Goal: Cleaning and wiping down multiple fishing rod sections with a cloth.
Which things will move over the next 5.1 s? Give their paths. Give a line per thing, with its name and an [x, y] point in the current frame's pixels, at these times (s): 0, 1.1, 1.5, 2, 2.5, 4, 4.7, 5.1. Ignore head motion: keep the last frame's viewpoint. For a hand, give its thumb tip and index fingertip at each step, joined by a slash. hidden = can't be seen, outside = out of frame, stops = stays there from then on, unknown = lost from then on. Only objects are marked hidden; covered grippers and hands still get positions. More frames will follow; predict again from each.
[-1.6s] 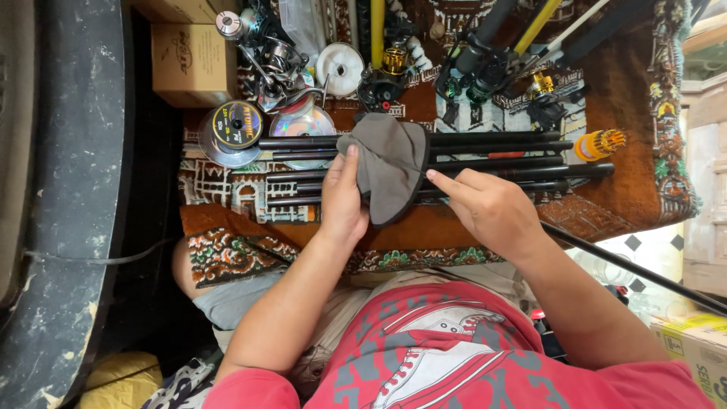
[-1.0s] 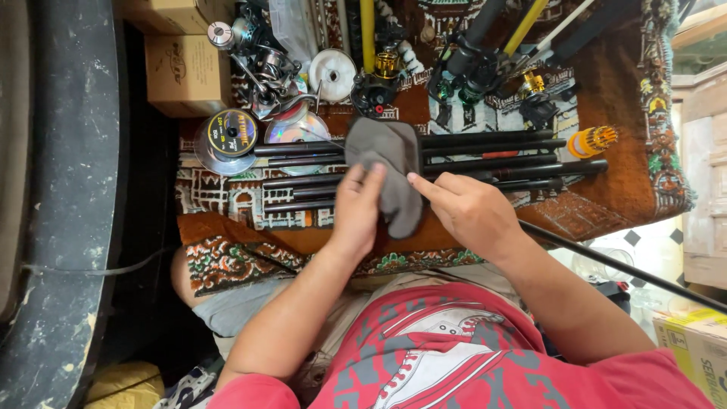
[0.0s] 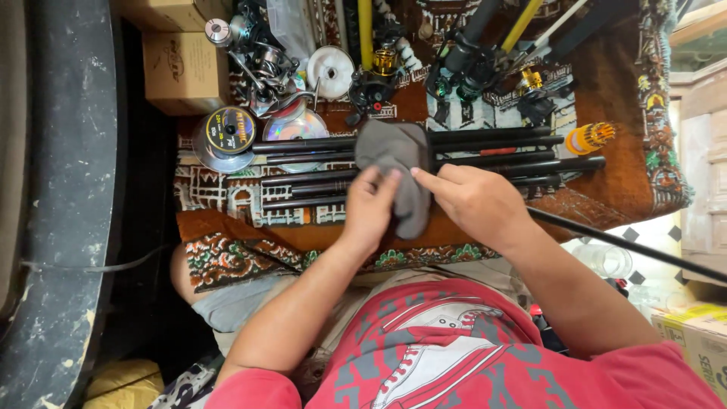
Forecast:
gray cleaning cloth: [398, 168] [398, 168] [410, 169] [363, 159] [376, 162] [393, 171] [404, 187] [383, 175]
long thin black fishing rod section: [540, 215] [544, 222] [536, 223] [544, 226] [545, 222] [552, 228] [545, 226] [541, 227]
left hand: [398, 172]/[399, 173] [405, 183]/[406, 176] [415, 192]/[417, 180] [321, 144]/[331, 145] [336, 149]/[342, 154] [357, 163]/[362, 159] [397, 179]/[396, 178] [383, 165]/[380, 173]
right hand: [438, 184]/[413, 171] [442, 189]/[415, 174] [432, 182]/[422, 169] [439, 187]/[424, 171] [440, 189]/[419, 181] [447, 198]/[420, 184] [437, 195]/[410, 181] [434, 196]/[407, 182]

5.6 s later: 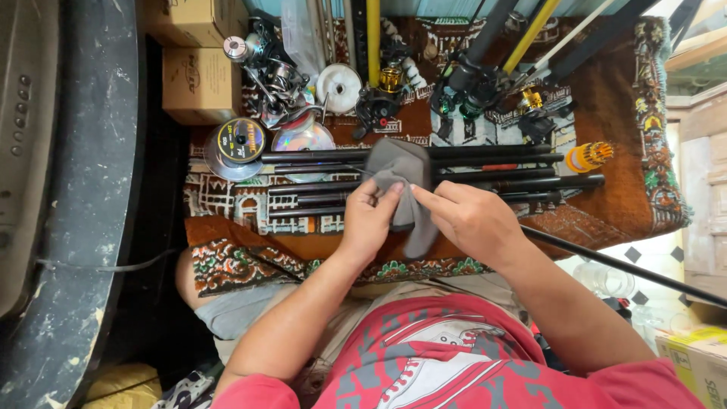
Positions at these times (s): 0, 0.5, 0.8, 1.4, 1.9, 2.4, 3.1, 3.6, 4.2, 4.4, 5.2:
gray cleaning cloth: [401, 185] [404, 184] [383, 177] [410, 190] [393, 182] [382, 178] [391, 185] [410, 189] [419, 194] [421, 188] [415, 179]
long thin black fishing rod section: [536, 234] [536, 231] [543, 230] [547, 240] [560, 241] [560, 238] [554, 237] [561, 232] [546, 224] [544, 227] [550, 231]
left hand: [403, 186]/[400, 177] [390, 182]/[388, 172] [390, 177]/[383, 189] [386, 172]/[388, 175] [365, 166]/[368, 164] [355, 161]/[358, 159] [362, 166]/[363, 159] [396, 182]/[354, 142] [426, 204]/[403, 154] [417, 195]/[412, 168] [381, 171]/[380, 170]
right hand: [436, 201]/[410, 187] [437, 199]/[407, 183] [440, 199]/[414, 183] [445, 207]/[417, 193] [457, 208]/[428, 191] [454, 207]/[426, 191] [451, 208]/[425, 189] [462, 193]/[435, 175] [446, 189]/[420, 174] [443, 193]/[434, 171] [447, 199]/[428, 188]

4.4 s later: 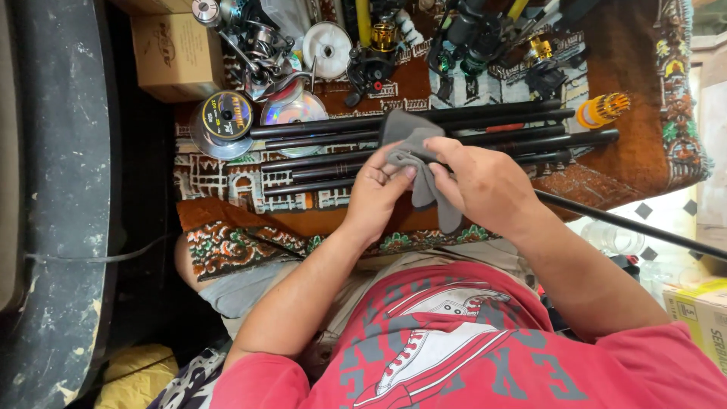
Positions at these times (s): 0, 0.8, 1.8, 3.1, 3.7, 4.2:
gray cleaning cloth: [417, 161] [409, 152] [396, 160] [400, 167] stops
left hand: [413, 170]/[406, 141] [372, 145]/[372, 144] [366, 144]/[369, 143] [396, 160]/[393, 158] [382, 150]/[383, 143] [369, 148]/[368, 145]
right hand: [438, 166]/[428, 143] [443, 173]/[422, 162] [451, 173]/[426, 162] [440, 177]/[414, 166] [440, 172]/[413, 159] [449, 176]/[420, 163]

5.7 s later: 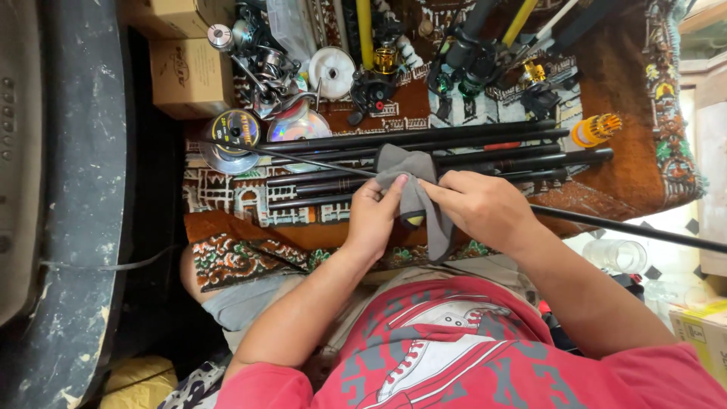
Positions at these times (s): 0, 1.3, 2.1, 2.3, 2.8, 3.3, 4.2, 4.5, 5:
gray cleaning cloth: [412, 191] [410, 183] [400, 173] [375, 173] [401, 182] [404, 179] [414, 187] [391, 172] [406, 177]
long thin black fishing rod section: [544, 211] [538, 212] [549, 210] [562, 207] [548, 213] [550, 219] [551, 218] [560, 216] [579, 210]
left hand: [404, 178]/[404, 177] [396, 171]/[397, 167] [369, 154]/[373, 156] [352, 153]/[361, 157] [382, 163]/[389, 171] [401, 176]/[403, 173] [403, 178]/[405, 178] [362, 159]/[366, 159] [388, 169]/[346, 133]
right hand: [440, 193]/[421, 186] [438, 188]/[413, 178] [447, 189]/[423, 177] [453, 190]/[428, 178] [444, 193]/[420, 183] [440, 198]/[421, 191] [448, 196]/[423, 186] [458, 192]/[429, 177] [473, 177]/[446, 163]

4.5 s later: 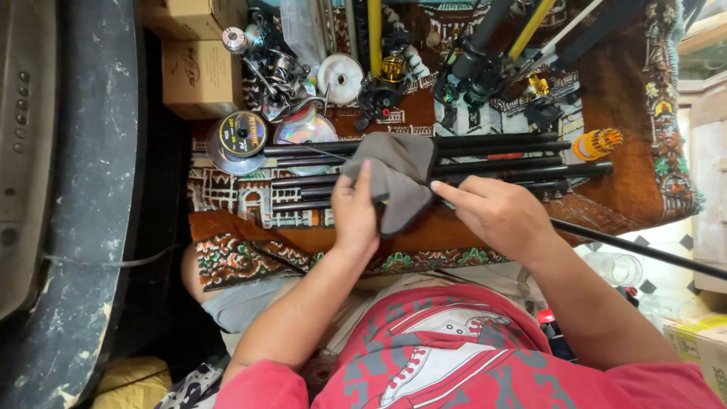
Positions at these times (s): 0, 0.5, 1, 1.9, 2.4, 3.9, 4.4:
gray cleaning cloth: [394, 177] [408, 182] [413, 179] [415, 180] [365, 170] [403, 181] [379, 168]
long thin black fishing rod section: [562, 225] [581, 219] [579, 215] [544, 212] [572, 214] [572, 234] [592, 231]
left hand: [365, 164]/[369, 163] [391, 173]/[350, 137] [405, 183]/[363, 134] [417, 197]/[416, 186] [335, 150]/[349, 153] [384, 169]/[390, 168] [350, 156]/[358, 161]
right hand: [461, 198]/[433, 182] [477, 184]/[450, 170] [472, 183]/[446, 171] [434, 193]/[429, 179] [463, 188]/[441, 178] [468, 206]/[438, 192] [482, 205]/[453, 187]

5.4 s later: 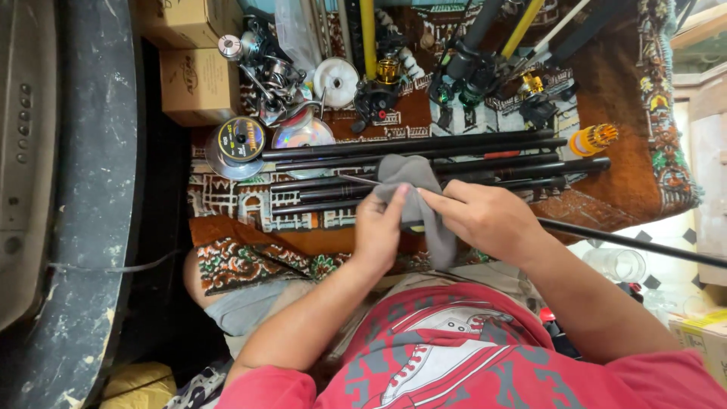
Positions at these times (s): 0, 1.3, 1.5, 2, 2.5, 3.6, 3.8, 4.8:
gray cleaning cloth: [413, 199] [414, 197] [379, 181] [396, 188] [384, 182] [411, 192] [384, 182] [407, 194]
long thin black fishing rod section: [552, 224] [565, 221] [587, 215] [574, 216] [585, 219] [561, 221] [572, 221] [565, 222]
left hand: [405, 187]/[405, 188] [391, 178]/[393, 176] [350, 161]/[361, 168] [372, 166]/[381, 173] [355, 163]/[364, 165] [389, 179]/[389, 180] [356, 163]/[363, 165] [405, 180]/[405, 182]
right hand: [445, 207]/[418, 194] [457, 207]/[428, 194] [482, 200]/[454, 187] [467, 198]/[437, 186] [477, 202]/[446, 186] [455, 205]/[426, 187] [464, 201]/[434, 185] [460, 208]/[428, 193]

